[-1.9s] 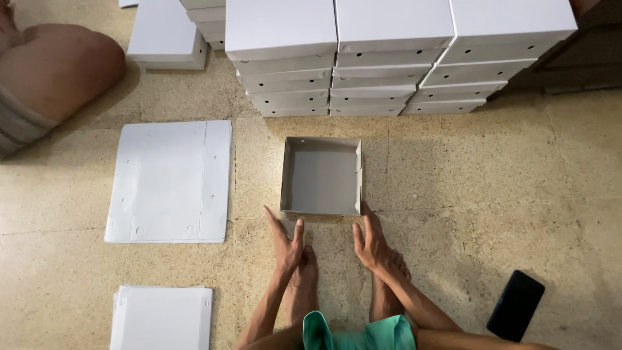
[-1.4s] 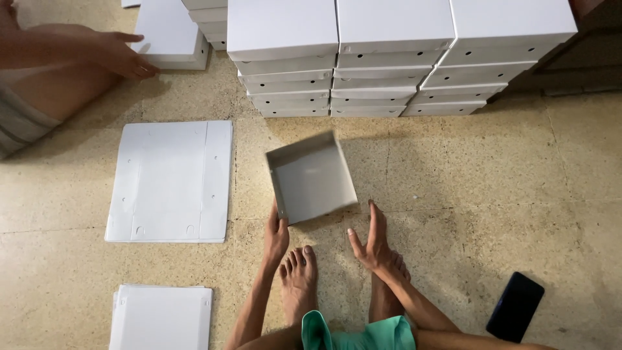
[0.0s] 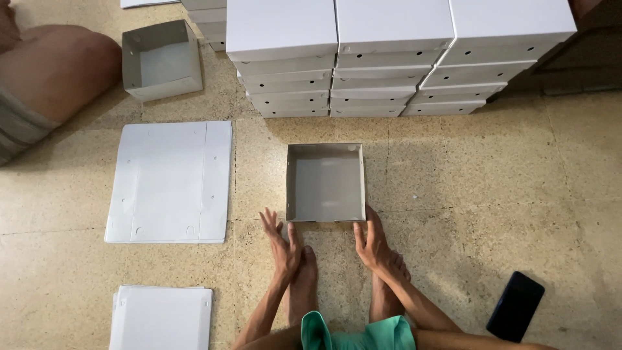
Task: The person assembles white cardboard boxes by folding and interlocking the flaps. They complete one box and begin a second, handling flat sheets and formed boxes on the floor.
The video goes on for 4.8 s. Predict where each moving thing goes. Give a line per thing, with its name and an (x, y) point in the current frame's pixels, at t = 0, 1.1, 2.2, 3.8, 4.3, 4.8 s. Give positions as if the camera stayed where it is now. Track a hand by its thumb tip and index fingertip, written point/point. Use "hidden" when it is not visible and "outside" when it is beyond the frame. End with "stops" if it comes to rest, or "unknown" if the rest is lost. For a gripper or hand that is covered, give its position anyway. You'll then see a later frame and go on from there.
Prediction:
open cardboard box with grey interior: (326, 183) (327, 189) (285, 174) (330, 171) (320, 162) (320, 162)
left hand: (291, 223)/(257, 211) (295, 228)/(293, 207) (271, 220)/(260, 199) (293, 229)/(274, 209) (239, 330)/(230, 304) (239, 342)/(222, 320)

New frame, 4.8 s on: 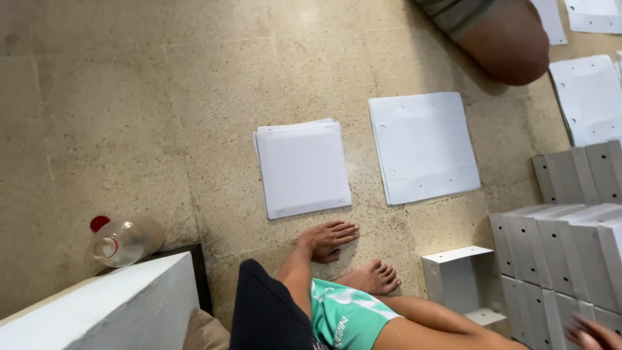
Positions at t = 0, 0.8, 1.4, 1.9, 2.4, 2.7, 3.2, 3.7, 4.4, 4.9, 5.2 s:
open cardboard box with grey interior: (464, 287) (464, 287) (464, 287) (464, 287) (464, 287) (464, 287) (464, 287) (464, 287) (452, 235) (451, 230) (451, 230)
white and grey cardboard lid sheet: (303, 169) (303, 169) (305, 171) (305, 172) (313, 165) (387, 177) (477, 320) outside outside outside (461, 339)
left hand: (338, 253)/(356, 237) (341, 245)/(358, 227) (341, 247)/(357, 226) (342, 247)/(358, 226) (343, 247)/(358, 227) (345, 250)/(363, 228) (356, 254)/(378, 236) (429, 255)/(419, 246) (452, 220)/(449, 218) (482, 286)/(495, 285) (488, 331)/(497, 330)
right hand: (554, 320)/(549, 298) (337, 139)/(348, 127) (325, 148)/(329, 121) (326, 143)/(333, 125) (340, 118)/(339, 123) (434, 152)/(430, 153) unknown

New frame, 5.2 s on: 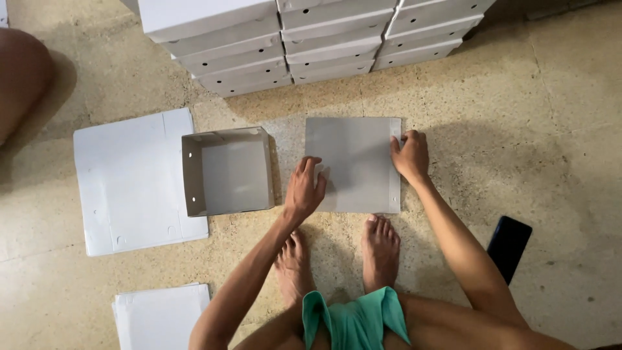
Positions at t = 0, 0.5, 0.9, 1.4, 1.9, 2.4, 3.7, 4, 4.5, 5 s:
white and grey cardboard lid sheet: (354, 165) (340, 174) (340, 174) (341, 174) (342, 174) (344, 173) (340, 173) (338, 173) stops
left hand: (320, 175)/(320, 161) (366, 118)/(371, 112) (364, 116)/(366, 116) (368, 120)/(367, 115) (371, 130)/(369, 126) (372, 131)/(371, 126) (366, 139)/(368, 132) (363, 154)/(365, 148) (365, 198)/(369, 187) (363, 199)/(366, 187)
right hand: (392, 140)/(404, 140) (379, 131)/(379, 132) (377, 131)/(380, 133) (378, 133)/(380, 135) (379, 127)/(377, 131) (378, 127)/(378, 130) (370, 129)/(373, 128) (371, 132)/(373, 134) (382, 177)/(391, 177) (393, 207)/(393, 205)

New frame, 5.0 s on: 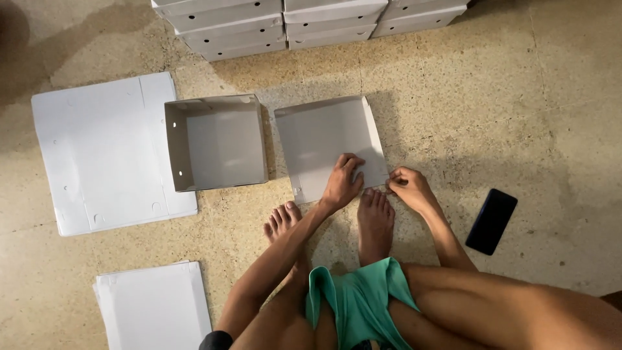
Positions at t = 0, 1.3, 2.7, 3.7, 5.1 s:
white and grey cardboard lid sheet: (331, 149) (333, 147) (325, 134) (325, 132) (318, 135)
left hand: (360, 174)/(364, 161) (368, 177)/(369, 167) (363, 178)/(363, 175) (358, 176)/(358, 174) (355, 181)/(355, 172)
right hand: (389, 182)/(389, 180) (383, 177)/(384, 172) (371, 172)/(367, 174) (365, 171)/(363, 176) (360, 176)/(363, 174)

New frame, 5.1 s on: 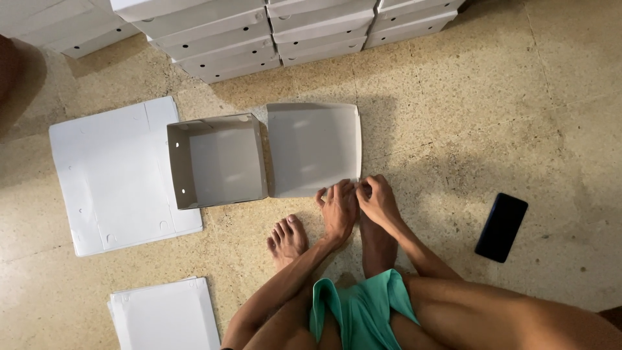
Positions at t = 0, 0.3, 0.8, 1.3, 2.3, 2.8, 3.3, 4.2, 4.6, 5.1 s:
white and grey cardboard lid sheet: (314, 150) (314, 150) (328, 147) (326, 142) (330, 135) (332, 138) (329, 136) (326, 159) (316, 164) (316, 171)
left hand: (353, 193)/(351, 184) (351, 198)/(347, 185) (315, 209)/(304, 197) (318, 203)/(310, 199) (309, 203)/(300, 192) (308, 191)/(294, 185) (277, 145)/(270, 132) (283, 124)/(287, 125) (290, 123)/(292, 122) (319, 117)/(323, 114)
right hand: (358, 188)/(361, 186) (351, 185)/(362, 191) (366, 185)/(378, 187) (357, 191)/(369, 196) (359, 179)/(366, 193) (359, 190)/(364, 202) (376, 126)/(383, 117) (366, 118)/(371, 118) (352, 138)/(357, 137) (359, 174)/(362, 169)

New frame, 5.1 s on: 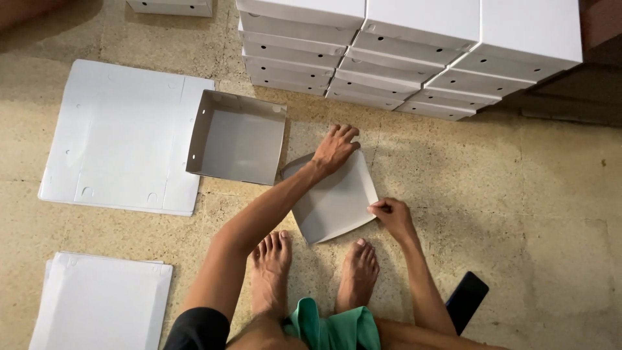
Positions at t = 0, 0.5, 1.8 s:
left hand: (350, 148)/(355, 147) (345, 183)/(345, 171) (345, 181)/(343, 173)
right hand: (369, 211)/(372, 207) (360, 180)/(366, 173) (351, 181)/(354, 161)

